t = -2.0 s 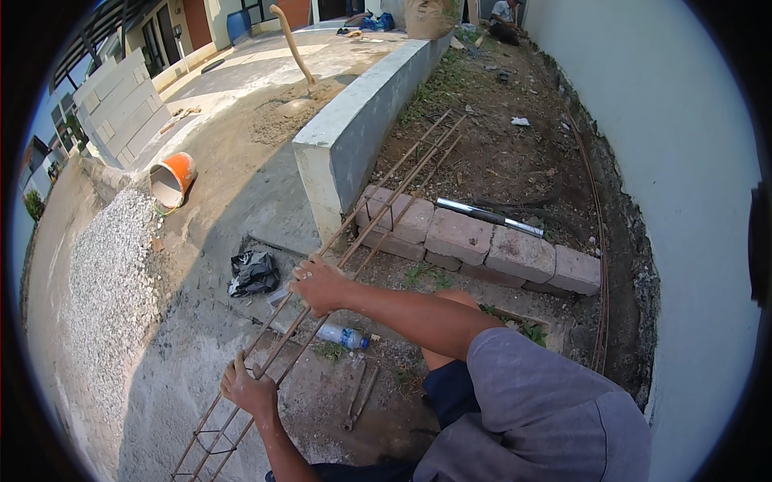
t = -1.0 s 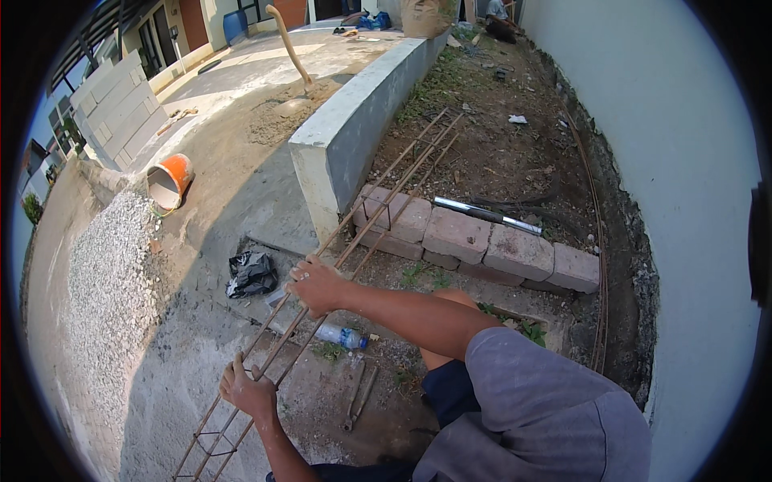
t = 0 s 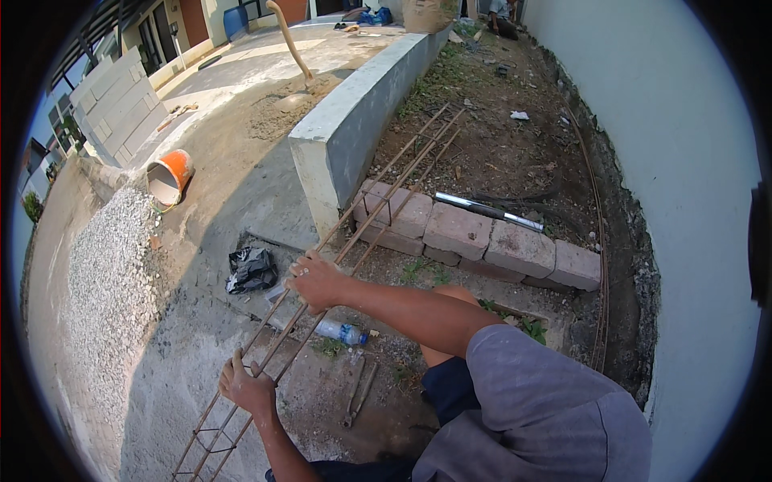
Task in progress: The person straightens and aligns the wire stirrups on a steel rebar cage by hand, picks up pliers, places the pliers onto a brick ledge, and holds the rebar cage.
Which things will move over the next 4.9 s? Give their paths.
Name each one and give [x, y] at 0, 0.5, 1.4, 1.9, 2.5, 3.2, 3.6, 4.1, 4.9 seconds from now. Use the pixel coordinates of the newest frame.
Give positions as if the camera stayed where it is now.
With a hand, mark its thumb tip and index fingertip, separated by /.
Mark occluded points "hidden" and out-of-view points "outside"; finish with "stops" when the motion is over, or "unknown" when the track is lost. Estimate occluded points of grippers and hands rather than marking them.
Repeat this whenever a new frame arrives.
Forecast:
steel rebar cage: [277, 334] [273, 344] [276, 335] [278, 341] [268, 351] [263, 364] [263, 366] [266, 356] [275, 352]
long-handled pliers: [359, 388] [359, 388] [355, 397] [355, 405] [316, 341] [262, 394] [268, 393] [298, 403] [344, 313]
left hand: [253, 366]/[237, 351] [250, 365]/[236, 350] [253, 364]/[238, 347] [257, 364]/[241, 347] [274, 380]/[232, 355] [258, 381]/[234, 361] stops
right hand: [313, 305]/[293, 286] [320, 300]/[292, 268] [370, 391]/[355, 388] [376, 399]/[359, 395] [330, 348]/[318, 330] [277, 385]/[280, 385] [303, 394]/[287, 375] [327, 395]/[299, 373] [352, 331]/[344, 311]

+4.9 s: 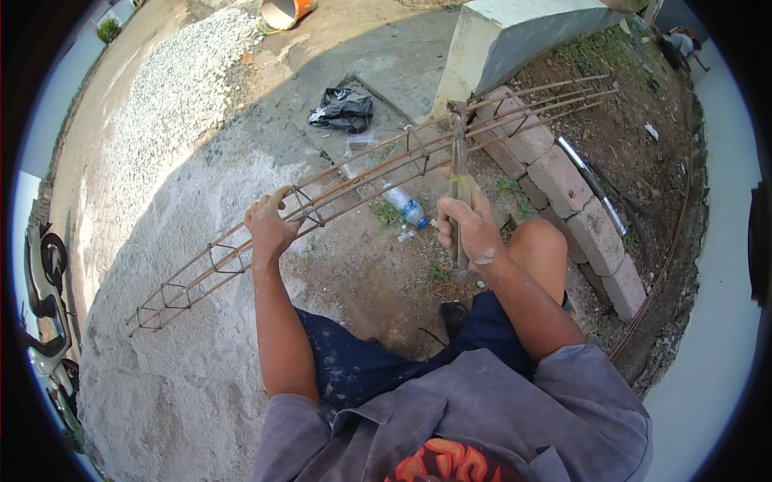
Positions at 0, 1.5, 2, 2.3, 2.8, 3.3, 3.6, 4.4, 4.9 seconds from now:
steel rebar cage: [338, 193] [337, 194] [336, 184] [336, 184] [336, 182] [333, 182] stops
long-handled pliers: [460, 181] [408, 202] [422, 186] [422, 176] [418, 177] [424, 181] [433, 179] [427, 180] [437, 178]
left hand: [301, 219]/[288, 190] [280, 225]/[275, 196] [271, 223]/[272, 204] [265, 221]/[268, 205] stops
right hand: [444, 206]/[441, 184] [396, 221]/[378, 209] [411, 196]/[396, 194] [410, 169]/[395, 180] [406, 176]/[387, 180] [413, 183]/[389, 182] [418, 182]/[404, 180] [413, 184]/[392, 181] [425, 189]/[407, 182]

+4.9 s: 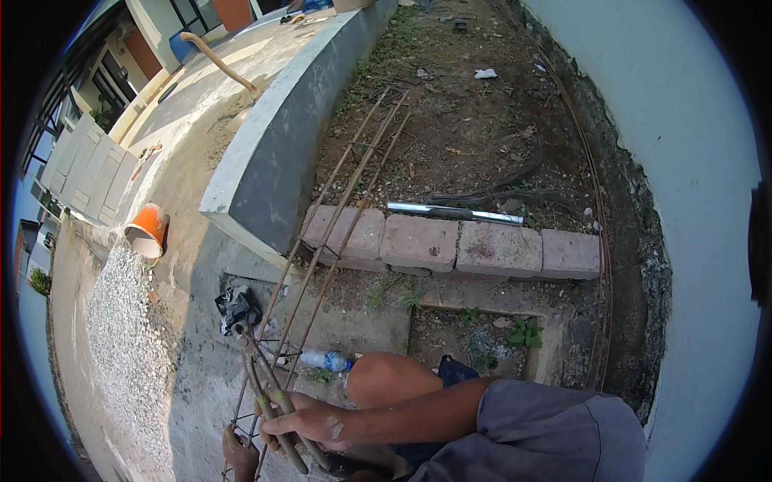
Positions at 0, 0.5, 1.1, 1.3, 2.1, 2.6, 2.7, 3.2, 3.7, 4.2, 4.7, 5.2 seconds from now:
steel rebar cage: [261, 381] [260, 378] [260, 380] [260, 379] [266, 383] [265, 386] [265, 385] [263, 387] [261, 387] [275, 391] [266, 385] [263, 386]
right hand: [263, 421]/[258, 414] [263, 434]/[269, 437] [264, 434]/[268, 436] [263, 434]/[269, 436] [269, 430]/[272, 430] [274, 424]/[278, 423] [274, 423]/[278, 422] [272, 420]/[276, 422] [272, 424]/[275, 423] [282, 423]/[278, 421] [272, 420]/[275, 421] [270, 422]/[272, 421]

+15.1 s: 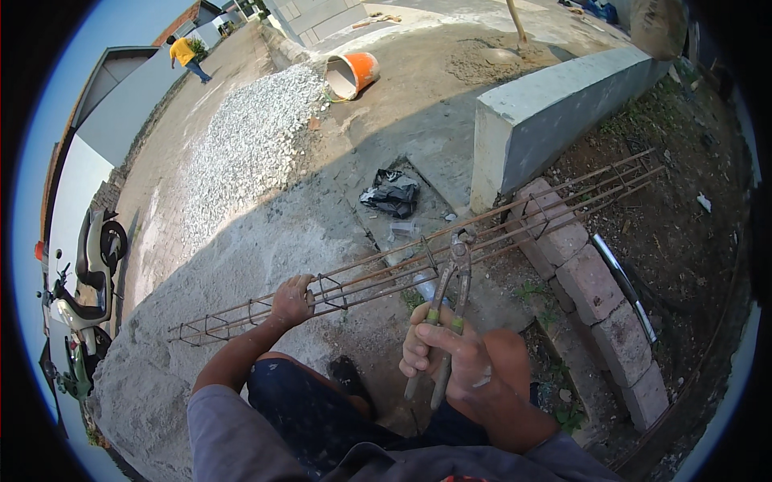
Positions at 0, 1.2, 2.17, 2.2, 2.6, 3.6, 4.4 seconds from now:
steel rebar cage: [372, 278] [365, 277] [357, 270] stops
long-handled pliers: [446, 316] [434, 315] [429, 308] stops
right hand: [423, 327]/[415, 318] [407, 329]/[402, 326] [402, 319]/[397, 320] stops

